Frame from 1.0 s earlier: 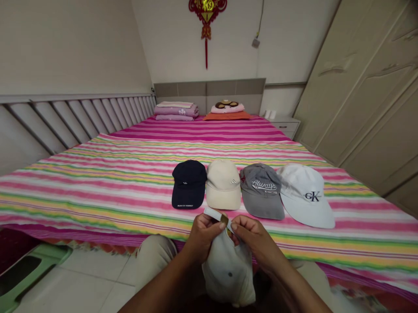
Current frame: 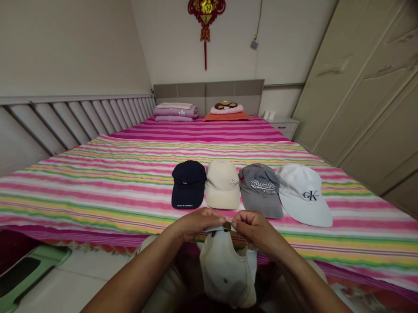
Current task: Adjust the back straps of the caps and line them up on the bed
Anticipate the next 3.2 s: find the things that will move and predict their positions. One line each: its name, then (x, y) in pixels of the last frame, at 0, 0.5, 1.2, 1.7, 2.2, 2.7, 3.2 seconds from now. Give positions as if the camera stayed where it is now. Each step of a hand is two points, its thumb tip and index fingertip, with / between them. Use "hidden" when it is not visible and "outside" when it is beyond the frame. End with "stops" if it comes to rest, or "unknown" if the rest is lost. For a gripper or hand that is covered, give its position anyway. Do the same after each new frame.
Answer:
pale blue polo cap: (227, 270) (228, 270) (229, 271) (227, 263) (231, 256) (239, 250) (231, 252)
left hand: (225, 220)/(226, 227) (230, 225)/(225, 231) (228, 229)/(224, 235) (223, 215)/(219, 222) (218, 204)/(222, 207) (212, 215)/(220, 213) (208, 202)/(213, 204)
right hand: (231, 222)/(236, 230) (232, 224)/(236, 231) (233, 227)/(236, 232) (240, 219)/(242, 232) (248, 216)/(238, 211) (255, 203)/(247, 197) (262, 228)/(244, 221)

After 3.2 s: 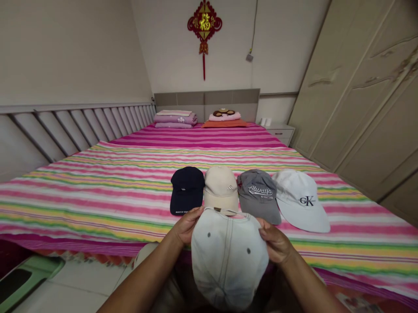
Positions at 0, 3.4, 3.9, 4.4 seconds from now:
pale blue polo cap: (229, 259) (250, 238) (247, 234) (241, 233)
left hand: (206, 208)/(212, 210) (229, 218)/(245, 220) (226, 211)/(237, 211) (216, 211)/(224, 207)

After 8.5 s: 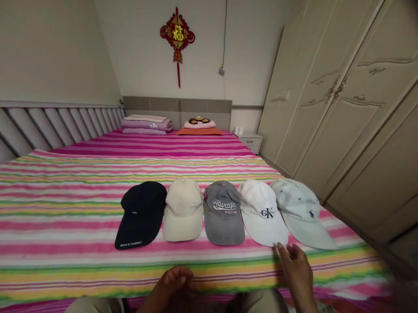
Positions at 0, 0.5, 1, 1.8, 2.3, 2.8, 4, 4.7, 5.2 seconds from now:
left hand: (187, 277)/(190, 276) (186, 279)/(189, 278) (187, 278)/(190, 278) (186, 279)/(190, 278) (186, 280)/(190, 279) (187, 279)/(190, 278) (174, 237)/(173, 242) (143, 246)/(142, 250) (139, 243)/(135, 250)
right hand: (278, 242)/(286, 243) (269, 238)/(281, 235) (271, 237)/(279, 234) (298, 234)/(304, 239) (302, 243)/(307, 247) (301, 245)/(307, 249) (221, 235)/(227, 239) (205, 249)/(205, 255) (188, 237)/(185, 245)

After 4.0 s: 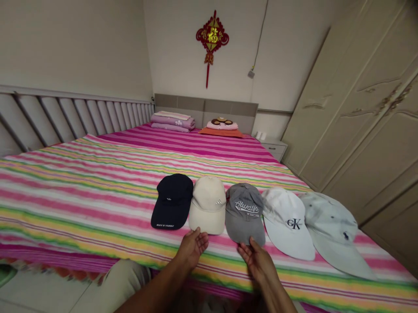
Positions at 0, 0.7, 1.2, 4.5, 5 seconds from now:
left hand: (201, 227)/(200, 231) (174, 229)/(174, 232) (171, 226)/(168, 230) (169, 230)/(170, 231) (165, 231)/(163, 232)
right hand: (245, 235)/(252, 240) (230, 244)/(229, 250) (213, 230)/(212, 236) (277, 261)/(280, 266) unknown

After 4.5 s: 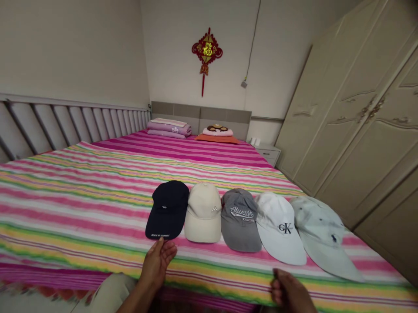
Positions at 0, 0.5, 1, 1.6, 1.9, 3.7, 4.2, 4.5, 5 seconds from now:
dark navy cap: (167, 210) (168, 210) (168, 208) (168, 208) (168, 208) (168, 211) (172, 210) (198, 246) (201, 290)
left hand: (165, 239)/(165, 241) (161, 240)/(159, 242) (164, 257)/(169, 253) (166, 254)/(167, 223) (167, 254)/(164, 230) (157, 235)/(154, 235) (158, 252)/(156, 243) (170, 293)/(175, 278) (176, 259)/(187, 248)

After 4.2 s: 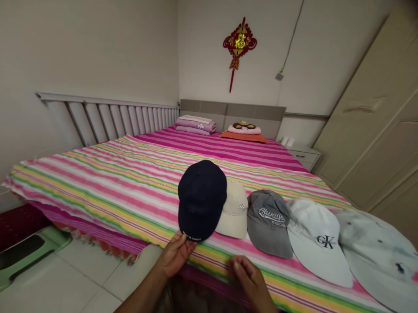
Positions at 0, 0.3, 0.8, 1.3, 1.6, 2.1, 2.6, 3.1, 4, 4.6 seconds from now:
dark navy cap: (202, 200) (228, 237) (233, 275) (235, 293) (233, 299) (226, 295) (215, 283) (188, 263) (179, 215) (176, 194)
beige cap: (234, 209) (234, 209) (234, 209) (234, 209) (234, 209) (234, 209) (234, 209) (234, 209) (229, 208) (220, 225)
left hand: (189, 234)/(188, 226) (200, 271)/(204, 260) (210, 242)/(217, 236) (221, 253)/(226, 246) (229, 261)/(228, 254) (215, 240)/(215, 242) (185, 259)/(199, 250) (172, 240)/(172, 236) unknown
right hand: (236, 260)/(234, 265) (266, 233)/(252, 221) (257, 264)/(253, 248) (257, 259)/(244, 255) (241, 257)/(245, 268) (256, 237)/(259, 249) (255, 217)/(256, 222) (239, 216)/(237, 213) (236, 229)/(239, 232) (239, 259)/(238, 254)

